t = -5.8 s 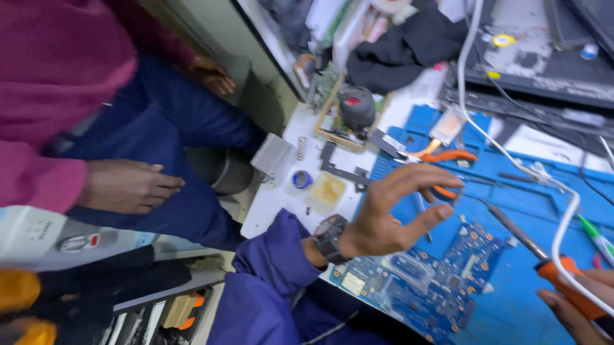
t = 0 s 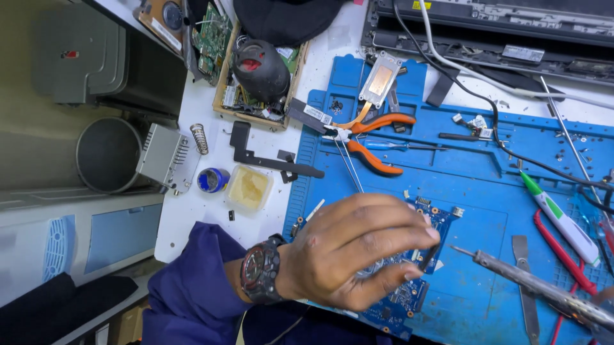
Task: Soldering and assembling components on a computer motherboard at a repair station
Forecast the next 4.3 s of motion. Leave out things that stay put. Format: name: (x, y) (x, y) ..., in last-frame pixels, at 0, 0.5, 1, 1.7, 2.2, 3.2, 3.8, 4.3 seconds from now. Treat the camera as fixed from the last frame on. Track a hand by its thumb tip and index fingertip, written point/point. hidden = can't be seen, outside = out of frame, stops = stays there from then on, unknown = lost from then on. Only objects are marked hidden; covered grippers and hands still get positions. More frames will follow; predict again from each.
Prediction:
orange and black soldering iron: hidden hidden (590, 223) (584, 209) (558, 205) (559, 210) (551, 211) (527, 203)
thin black connector strip: (430, 258) (428, 263) (422, 232) stops
left hand: (414, 272)/(430, 237) (409, 275)/(431, 245) (413, 246)/(419, 215) (420, 243)/(421, 211) (418, 242)/(421, 211) (415, 242)/(418, 211) (420, 244)/(422, 212) (419, 245)/(420, 213)

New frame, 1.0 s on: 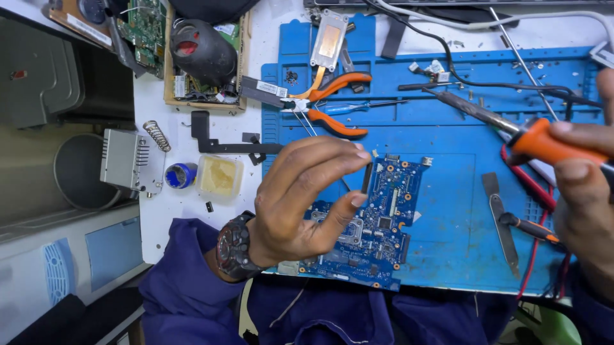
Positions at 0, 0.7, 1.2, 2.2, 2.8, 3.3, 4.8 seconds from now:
orange and black soldering iron: (539, 142) (531, 129) (510, 131) (511, 136) (500, 137) (480, 135) (482, 137)
right hand: (574, 162)/(559, 130) (548, 130)/(596, 69) (525, 134)/(527, 122) (534, 142)/(529, 122) (517, 144)/(508, 128) (498, 142)/(491, 126) (492, 158)/(480, 138)

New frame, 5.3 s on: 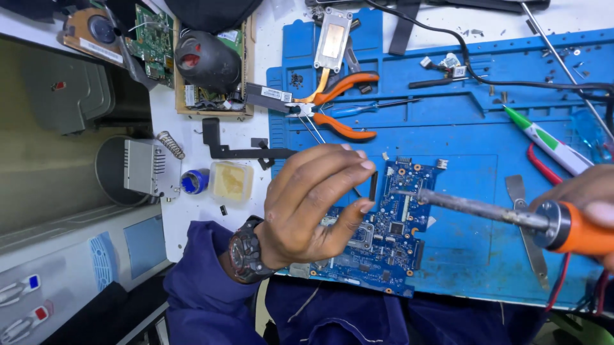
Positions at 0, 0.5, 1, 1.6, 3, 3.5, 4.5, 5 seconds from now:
orange and black soldering iron: (574, 229) (595, 253) (606, 249) outside outside outside outside outside
thin black connector strip: (373, 186) (368, 190) (362, 197) (351, 199) (344, 208) (343, 209) (339, 206) (335, 208)
left hand: (368, 205)/(367, 171) (360, 206)/(366, 174) (350, 215)/(361, 182) (345, 218)/(349, 182) (339, 227)/(341, 190) (338, 227)/(340, 189) (335, 224)/(336, 187) (330, 224)/(333, 189)
right hand: (591, 248)/(566, 233) (576, 241)/(565, 249) (587, 257)/(580, 252) (577, 232)/(590, 236) (609, 232)/(580, 244) outside/(583, 249) (601, 225)/(585, 228) unknown

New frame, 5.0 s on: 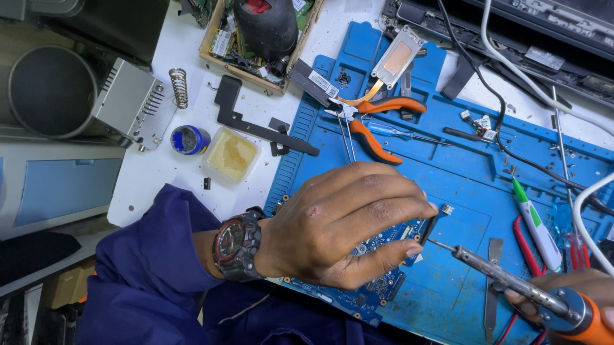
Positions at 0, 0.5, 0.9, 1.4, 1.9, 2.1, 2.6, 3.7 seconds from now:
thin black connector strip: (428, 231) (441, 240) (440, 239) stops
left hand: (417, 247)/(429, 211) (427, 256)/(441, 217) (427, 256)/(438, 218) (424, 254)/(439, 216) stops

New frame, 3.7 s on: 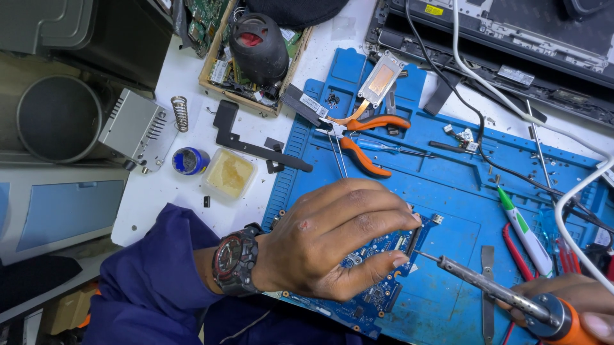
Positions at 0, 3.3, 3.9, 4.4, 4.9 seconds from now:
orange and black soldering iron: (562, 322) hidden hidden (546, 303) (521, 245)
thin black connector strip: (413, 241) (408, 248) (416, 257) (437, 258) outside
left hand: (402, 256)/(416, 221) (393, 261)/(411, 231) (404, 273)/(421, 239) (423, 272)/(435, 240) outside/(497, 329)

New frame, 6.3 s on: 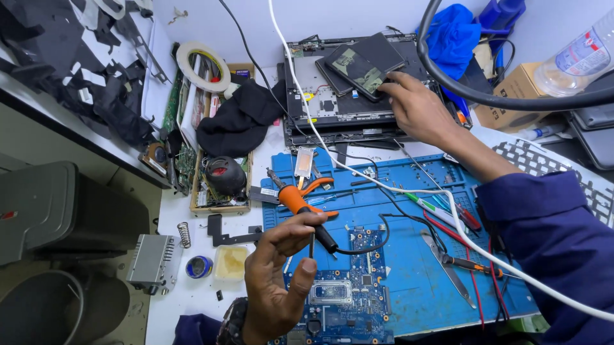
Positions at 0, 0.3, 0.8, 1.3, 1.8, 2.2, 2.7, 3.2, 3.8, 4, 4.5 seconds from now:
right hand: (394, 98)/(382, 87) (400, 100)/(380, 91) (395, 96)/(379, 85) (380, 74)/(356, 53) (384, 77)/(357, 56) (385, 81)/(356, 63) (384, 79)/(353, 62) (400, 85)/(371, 71) (402, 87)/(373, 71) (397, 75)/(373, 64) (381, 67)/(364, 58)

